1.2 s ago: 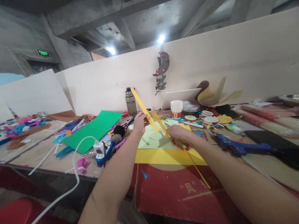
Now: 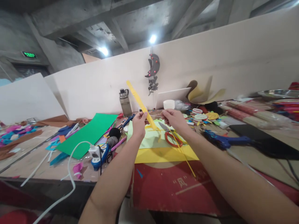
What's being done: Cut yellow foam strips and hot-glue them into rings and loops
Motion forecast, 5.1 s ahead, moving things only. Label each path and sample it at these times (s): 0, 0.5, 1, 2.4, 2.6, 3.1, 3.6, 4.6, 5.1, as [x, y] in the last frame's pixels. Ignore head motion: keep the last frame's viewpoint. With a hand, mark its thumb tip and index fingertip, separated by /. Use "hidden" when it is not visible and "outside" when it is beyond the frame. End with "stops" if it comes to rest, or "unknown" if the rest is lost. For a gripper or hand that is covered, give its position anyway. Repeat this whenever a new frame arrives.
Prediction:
long yellow foam strip: [142, 105] [129, 105] [130, 108] [130, 101] [126, 99] [128, 100] stops
red and yellow handled scissors: [170, 134] [170, 134] [157, 137] [158, 129] [163, 128] [147, 137] [141, 138] [137, 139] [139, 139]
left hand: [148, 113]/[147, 114] [137, 111]/[136, 113] [136, 111]/[136, 114] [142, 111]/[138, 110] [140, 109]/[136, 108] [142, 109]/[138, 109] [144, 110]/[140, 109] stops
right hand: [162, 112]/[161, 116] [176, 134]/[178, 134] [179, 130]/[177, 125] [162, 127]/[158, 125] [163, 129]/[159, 123] [155, 131]/[162, 136] stops

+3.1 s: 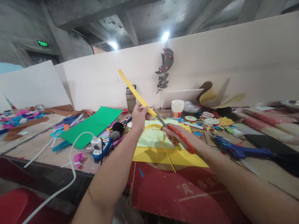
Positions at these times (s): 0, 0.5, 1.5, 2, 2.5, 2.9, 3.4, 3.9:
long yellow foam strip: [136, 94] [138, 95] [138, 94] [138, 94] [139, 92] [143, 92] [141, 91] [143, 93]
red and yellow handled scissors: [171, 130] [167, 129] [164, 129] [165, 129] [167, 130] stops
left hand: [150, 105]/[145, 104] [151, 106]/[147, 105] [152, 106]/[148, 104] [152, 107]/[149, 105] [153, 106]/[148, 105] [156, 108]/[153, 106] stops

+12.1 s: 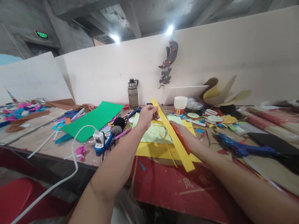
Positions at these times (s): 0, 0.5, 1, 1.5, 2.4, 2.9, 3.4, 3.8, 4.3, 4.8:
long yellow foam strip: [173, 135] [176, 136] [178, 143] [180, 145] [173, 142] [179, 149] [182, 150] [183, 152] [184, 152] [167, 138]
red and yellow handled scissors: [178, 130] [178, 130] [177, 129] [178, 130] [184, 120] [176, 125] [176, 128] [177, 128] [178, 129] [183, 125]
left hand: [159, 106]/[155, 110] [160, 105]/[156, 110] [161, 107]/[157, 110] [162, 107]/[158, 111] [161, 108]/[158, 110] [164, 109]/[160, 111] [165, 110]/[162, 111] [165, 110]/[163, 111] [165, 110]/[162, 111] [156, 107]/[154, 108]

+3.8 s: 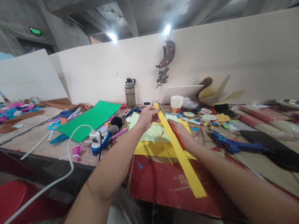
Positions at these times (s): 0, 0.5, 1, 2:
long yellow foam strip: [179, 150] [179, 150] [163, 137] [142, 126]
red and yellow handled scissors: [173, 127] [173, 128] [179, 124] [194, 129]
left hand: [162, 109]/[159, 110] [162, 109]/[158, 111] [153, 106]/[151, 108] [144, 107]/[144, 108]
right hand: [166, 125]/[165, 128] [166, 125]/[164, 129] [174, 120]/[174, 123] [160, 120]/[162, 124]

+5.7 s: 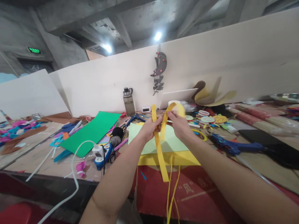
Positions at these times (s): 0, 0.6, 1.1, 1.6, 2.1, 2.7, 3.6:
long yellow foam strip: hidden [160, 143] [159, 135] [156, 132] [156, 132] [158, 123] [160, 115]
curved yellow foam strip: [168, 110] [157, 128] [155, 129] [155, 130] [155, 131] [158, 123] [161, 118]
right hand: [167, 111]/[166, 114] [156, 129]/[159, 135] [155, 130]/[160, 137] [156, 132]/[161, 139] [155, 132]/[157, 138] [161, 127]/[161, 130] [171, 118]/[170, 123]

